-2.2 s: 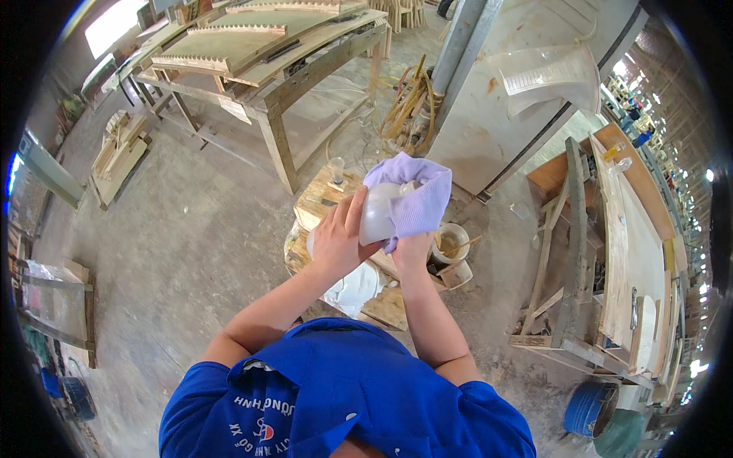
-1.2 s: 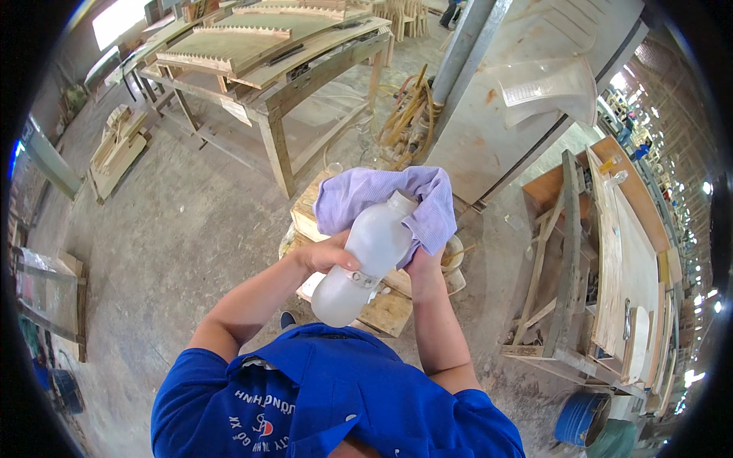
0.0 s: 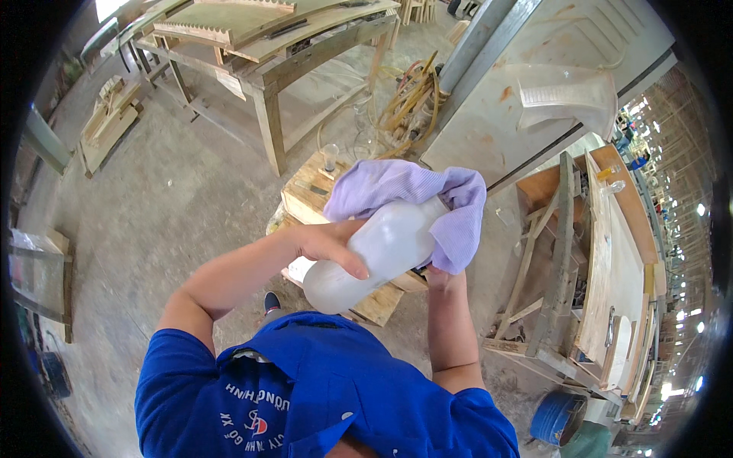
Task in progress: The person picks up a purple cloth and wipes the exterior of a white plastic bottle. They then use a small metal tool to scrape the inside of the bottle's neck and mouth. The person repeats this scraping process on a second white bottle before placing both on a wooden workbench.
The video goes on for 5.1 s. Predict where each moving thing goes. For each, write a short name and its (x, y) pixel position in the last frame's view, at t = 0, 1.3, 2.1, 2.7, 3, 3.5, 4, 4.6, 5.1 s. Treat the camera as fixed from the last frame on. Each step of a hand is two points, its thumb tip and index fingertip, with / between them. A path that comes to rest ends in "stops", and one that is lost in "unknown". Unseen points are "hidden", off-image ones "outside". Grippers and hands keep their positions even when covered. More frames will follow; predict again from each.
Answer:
empty white plastic bottle: (372, 254) (321, 246) (304, 174) (241, 61) (243, 19) (249, 26) stops
white plastic bottle with amber liquid: hidden (399, 211) (399, 211) (399, 211) (399, 211) (399, 211) (399, 211) (398, 210) (347, 166)
purple cloth: (426, 195) (359, 198) (411, 208) (398, 211) (386, 231) (406, 264) (446, 321) (442, 368) (374, 241)
left hand: (365, 279)/(390, 235) (335, 251)/(334, 189) (307, 179)/(286, 140) (253, 59)/(225, 43) (256, 15)/(226, 9) (256, 36)/(237, 29) (373, 223)/(382, 202) (402, 224)/(400, 190) (346, 170)/(341, 133)
right hand: (431, 217)/(446, 169) (359, 203)/(360, 181) (454, 200)/(432, 180) (447, 242)/(434, 204) (436, 261)/(430, 230) (450, 302)/(452, 274) (479, 381)/(489, 341) (473, 408)/(474, 380) (354, 225)/(373, 215)

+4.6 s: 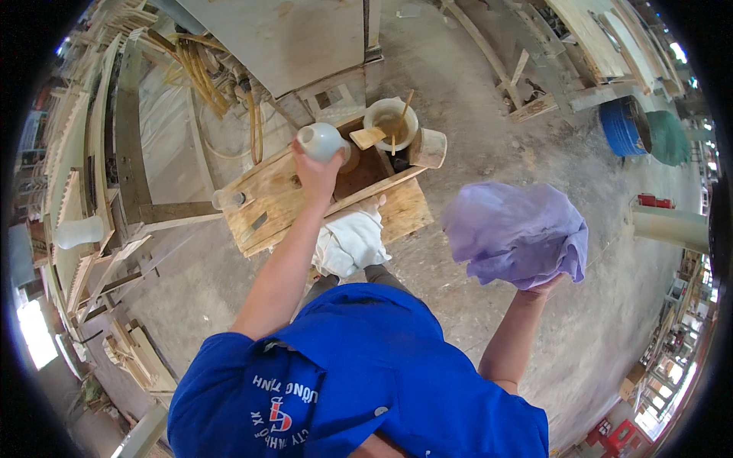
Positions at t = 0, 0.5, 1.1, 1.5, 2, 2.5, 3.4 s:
white plastic bottle with amber liquid: (326, 145) (238, 211) (225, 276) (208, 303) (225, 262) (243, 230) (252, 231)
purple cloth: (518, 234) (342, 218) (209, 237) (174, 278) (190, 248) (393, 228) (356, 188)
left hand: (345, 151)/(306, 130) (240, 222)/(198, 198) (244, 268)/(198, 232) (203, 315)/(202, 255) (236, 265)/(215, 232) (261, 244)/(226, 219) (275, 241)/(252, 224)
right hand: (576, 254)/(555, 219) (311, 235)/(312, 198) (208, 237)/(201, 218) (169, 279)/(161, 268) (194, 242)/(189, 225) (386, 207)/(388, 189) (350, 166)/(349, 160)

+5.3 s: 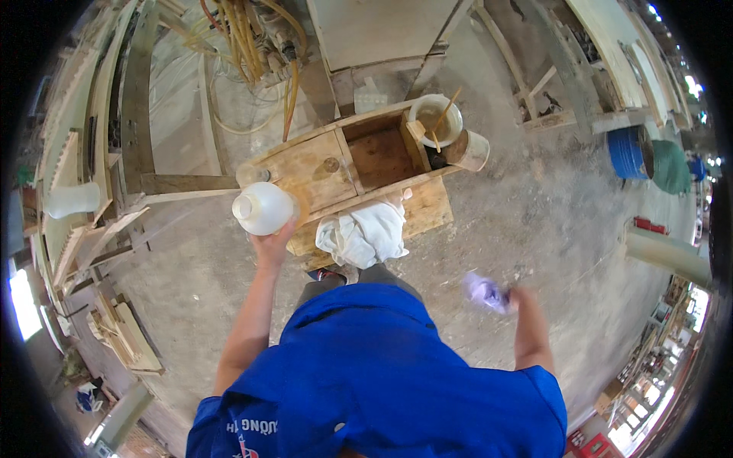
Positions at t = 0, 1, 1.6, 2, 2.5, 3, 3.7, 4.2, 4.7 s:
white plastic bottle with amber liquid: (270, 207) (204, 287) (219, 381) (210, 403) (144, 346) (114, 316) (106, 307) (107, 314) (109, 320)
purple cloth: (487, 292) (418, 212) (405, 247) (405, 247) hidden hidden hidden hidden hidden
small metal scraper blade: hidden (280, 206) (258, 209) (243, 211) (179, 275) (78, 311) (87, 325) (82, 314) (81, 317)
left hand: (292, 222)/(275, 207) (195, 296)/(201, 274) (221, 389)/(212, 372) (209, 409)/(202, 393) (142, 357)/(141, 332) (105, 327)/(115, 298) (96, 316)/(105, 292) (98, 329)/(106, 298) (100, 334)/(109, 301)
right hand: (507, 275)/(508, 267) (436, 191)/(443, 182) (280, 206)/(274, 194) (249, 206)/(245, 198) (185, 268)/(181, 265) (86, 301)/(81, 300) (91, 308)/(87, 310) stops

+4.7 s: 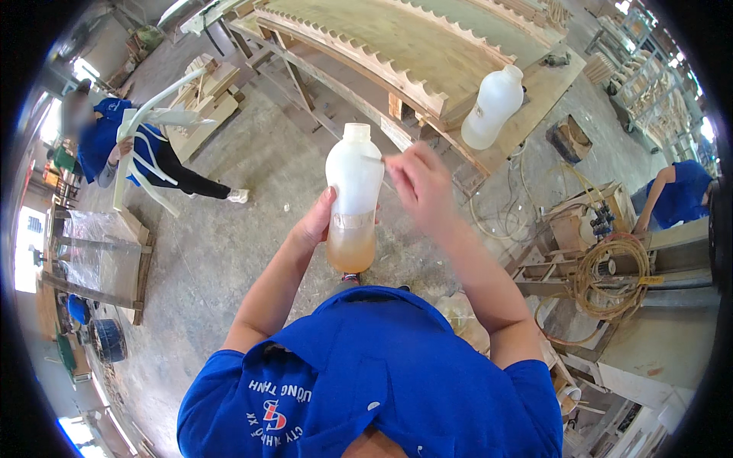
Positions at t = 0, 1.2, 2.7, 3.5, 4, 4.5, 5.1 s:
white plastic bottle with amber liquid: (353, 200) (360, 199) (370, 198) (365, 200) (384, 195) (387, 191) (390, 199)
small metal scraper blade: (376, 160) (383, 157) (422, 138) (370, 193) (408, 149) (404, 172) (396, 179)
left hand: (326, 186)/(370, 187) (317, 172)/(381, 189) (352, 200)/(376, 180) (356, 201)/(374, 181) (393, 209)/(381, 161) (398, 201)/(385, 155) (397, 208)/(391, 163)
right hand: (385, 187)/(383, 182) (395, 182)/(395, 176) (436, 158)/(432, 145) (398, 187)/(388, 180) (414, 184)/(406, 168) (420, 182)/(413, 170) (420, 185)/(414, 173)

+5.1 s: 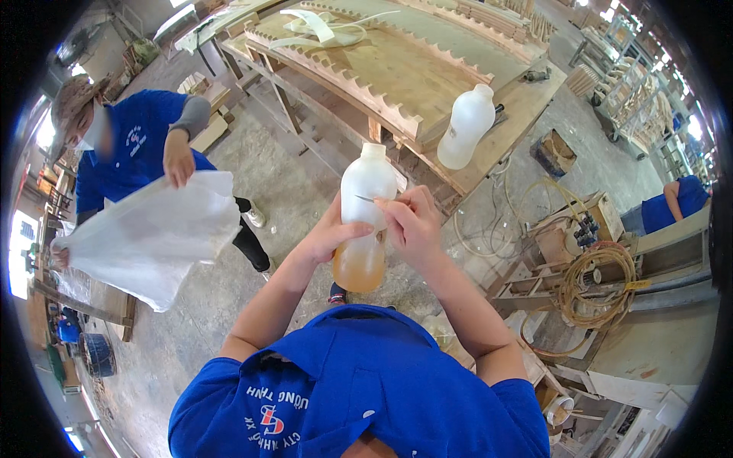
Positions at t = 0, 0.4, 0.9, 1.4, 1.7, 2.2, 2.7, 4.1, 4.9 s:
white plastic bottle with amber liquid: (365, 219) (365, 216) (362, 218) (372, 216) (379, 212) (395, 200) (405, 195) (450, 257) (366, 234)
small metal scraper blade: (368, 199) (384, 175) (376, 182) (392, 173) (396, 174) (424, 164) hidden hidden (416, 198)
left hand: (371, 227)/(367, 184) (371, 225)/(366, 181) (371, 227)/(362, 181) (380, 226)/(372, 183) (386, 221)/(377, 181) (396, 211)/(398, 177) (402, 196)/(416, 176) (449, 268)/(463, 238) (363, 253)/(381, 208)
right hand: (393, 204)/(386, 192) (393, 202)/(386, 188) (392, 202)/(385, 190) (397, 201)/(394, 190) (404, 199)/(401, 188) (432, 186)/(431, 176) (430, 192)/(432, 182) (483, 269)/(492, 265) (418, 212)/(423, 201)

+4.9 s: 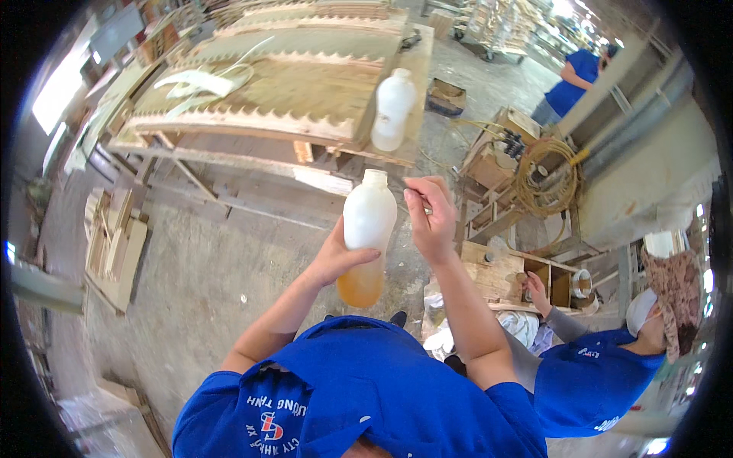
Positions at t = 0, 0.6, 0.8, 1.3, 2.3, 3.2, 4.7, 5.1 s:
white plastic bottle with amber liquid: (366, 238) (283, 254) (291, 270) (312, 259) (327, 254) (327, 252) (333, 252) (334, 252)
small metal scraper blade: (401, 182) (266, 233) (278, 230) (303, 211) (327, 204) (329, 208) (331, 236) (338, 233)
left hand: (377, 254)/(363, 211) (296, 261)/(273, 229) (306, 279)/(281, 249) (327, 268)/(297, 239) (341, 262)/(316, 231) (341, 260)/(320, 226) (349, 251)/(321, 227) (354, 254)/(319, 230)
right hand: (408, 192)/(409, 182) (293, 229)/(278, 222) (298, 238)/(283, 232) (323, 225)/(313, 219) (346, 219)/(339, 214) (349, 223)/(342, 219) (350, 247)/(343, 241) (356, 236)/(344, 229)

